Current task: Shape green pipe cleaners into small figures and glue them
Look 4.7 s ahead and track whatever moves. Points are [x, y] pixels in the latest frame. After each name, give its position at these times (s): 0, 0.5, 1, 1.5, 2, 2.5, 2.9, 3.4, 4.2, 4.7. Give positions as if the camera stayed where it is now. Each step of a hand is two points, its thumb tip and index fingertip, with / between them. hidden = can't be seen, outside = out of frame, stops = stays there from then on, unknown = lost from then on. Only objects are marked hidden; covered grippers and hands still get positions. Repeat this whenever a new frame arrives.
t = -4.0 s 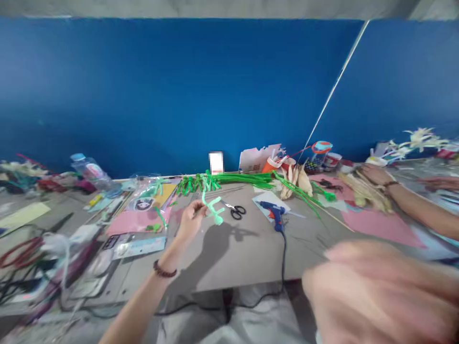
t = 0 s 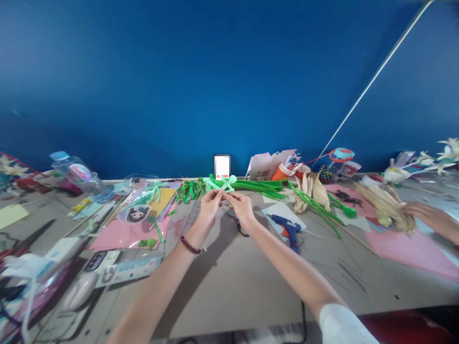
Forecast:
light green pipe cleaner figure: [222, 184] [221, 190] [218, 192] [222, 193] [224, 195] [224, 194] [217, 188] [215, 187] [223, 190] [223, 188]
left hand: [225, 191]/[222, 197] [218, 190]/[221, 194] [226, 201]/[224, 201] [230, 202]/[226, 203] [231, 204]/[227, 206] [231, 202]/[227, 205] [223, 191]/[221, 194] [223, 192]/[219, 198] [229, 198]/[227, 202] [229, 193]/[229, 200]
right hand: [225, 194]/[222, 196] [227, 195]/[226, 196] [226, 197]/[225, 196] [229, 198]/[229, 200] [232, 198]/[232, 197] [230, 202]/[230, 201] [226, 199]/[226, 201] [228, 197]/[223, 191] [233, 193]/[233, 197] [233, 190]/[233, 189]

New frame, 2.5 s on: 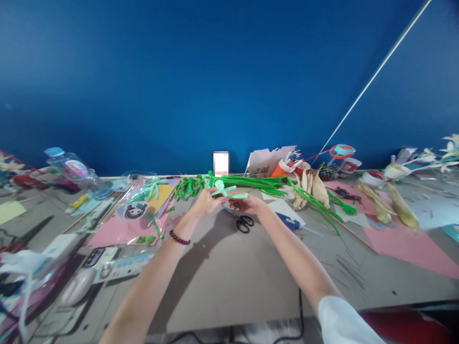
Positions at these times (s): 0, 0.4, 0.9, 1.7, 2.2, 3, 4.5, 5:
light green pipe cleaner figure: [223, 191] [215, 184] [213, 184] [221, 187] stops
left hand: [230, 199]/[225, 202] [222, 188]/[220, 190] [222, 189]/[217, 195] [228, 194]/[225, 198] [227, 190]/[227, 197] [229, 194]/[225, 199] [228, 192]/[222, 199] [228, 194]/[225, 195]
right hand: [229, 199]/[229, 198] [224, 196]/[225, 198] [227, 193]/[221, 188] [231, 190]/[231, 194] [232, 187]/[232, 185] [235, 190]/[227, 190] [231, 191]/[226, 192] [232, 190]/[232, 191]

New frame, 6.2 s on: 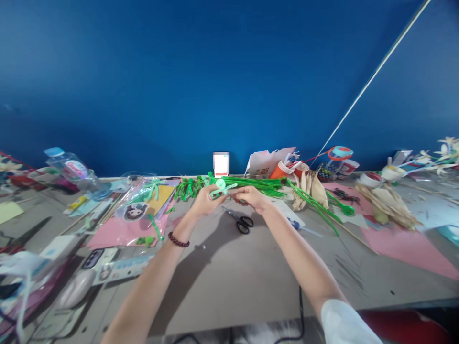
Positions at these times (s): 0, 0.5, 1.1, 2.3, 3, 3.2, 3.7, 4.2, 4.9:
light green pipe cleaner figure: [222, 188] [216, 183] [227, 189] [224, 188] [216, 182] [216, 182] [226, 192] [219, 182] [203, 181]
left hand: [229, 195]/[226, 196] [226, 192]/[221, 198] [231, 196]/[231, 194] [229, 193]/[226, 193] [226, 190]/[224, 193] [228, 191]/[224, 197] [228, 194]/[228, 194] [228, 192]/[223, 198] [211, 184]/[212, 182]
right hand: [231, 196]/[229, 199] [231, 193]/[225, 190] [231, 190]/[234, 192] [230, 194]/[229, 196] [231, 192]/[225, 190] [231, 191]/[226, 192] [232, 192]/[234, 195] [233, 192]/[231, 196] [250, 175]/[247, 176]

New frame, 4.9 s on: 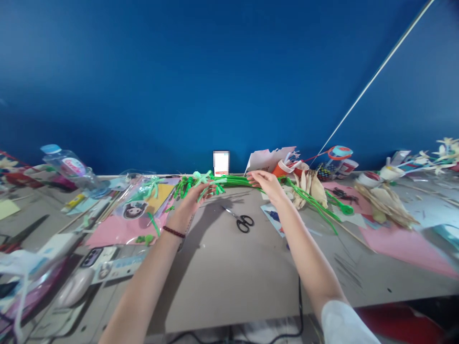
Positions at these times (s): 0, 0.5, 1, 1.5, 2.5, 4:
light green pipe cleaner figure: [204, 180] [197, 184] [195, 185] [195, 185] [195, 185] [201, 186]
left hand: [211, 183]/[213, 181] [204, 187]/[204, 184] [201, 187]/[202, 185] [202, 188]/[203, 186] [203, 188]/[204, 186] [208, 189]/[208, 188]
right hand: [251, 174]/[248, 175] [234, 188]/[229, 188] [231, 181]/[231, 182] [230, 180]/[225, 181] [235, 168]/[234, 168] [249, 146]/[249, 146]

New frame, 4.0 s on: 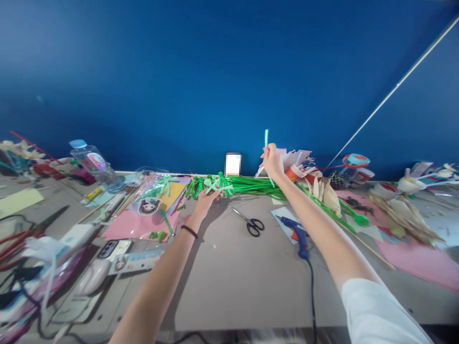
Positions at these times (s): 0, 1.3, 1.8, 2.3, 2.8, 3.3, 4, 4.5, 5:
light green pipe cleaner figure: [213, 186] [236, 192] [238, 196] [232, 218] [241, 228] [248, 215] [233, 213] stops
straight light green pipe cleaner: [267, 153] [245, 244] stops
left hand: [220, 190]/[220, 189] [243, 201]/[240, 200] [245, 206]/[244, 205] [241, 228]/[240, 226] [251, 243]/[251, 242] [227, 217]/[244, 219] [235, 219]/[233, 217] [232, 218]/[231, 222] [238, 220]/[233, 217]
right hand: [263, 149]/[262, 150] [255, 231]/[254, 226] [306, 260]/[304, 248] [272, 253]/[272, 236] [254, 243]/[251, 242] [256, 228]/[254, 230] [241, 219]/[241, 223] [240, 221]/[238, 224] [240, 218]/[238, 216]

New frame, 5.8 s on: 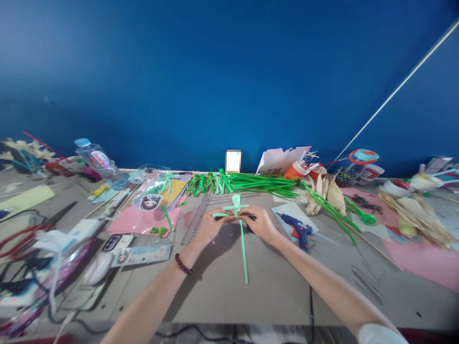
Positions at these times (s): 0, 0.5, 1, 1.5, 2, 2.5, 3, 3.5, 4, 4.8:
light green pipe cleaner figure: [236, 207] [232, 207] [224, 214] [229, 213] [227, 212] [229, 212] [227, 211] [228, 211] [225, 210] [233, 212]
blue hot glue gun: [299, 228] [299, 228] [299, 228] [299, 228] [299, 228] [300, 230] [312, 231] [291, 225] [271, 223] [268, 226]
right hand: [240, 215]/[237, 216] [239, 218]/[236, 214] [237, 220]/[235, 218] [235, 219]/[235, 223] [288, 222]/[293, 230] [300, 241]/[311, 257] [308, 242]/[312, 249] [293, 233]/[292, 243] [270, 228]/[264, 231] [262, 232]/[261, 241]

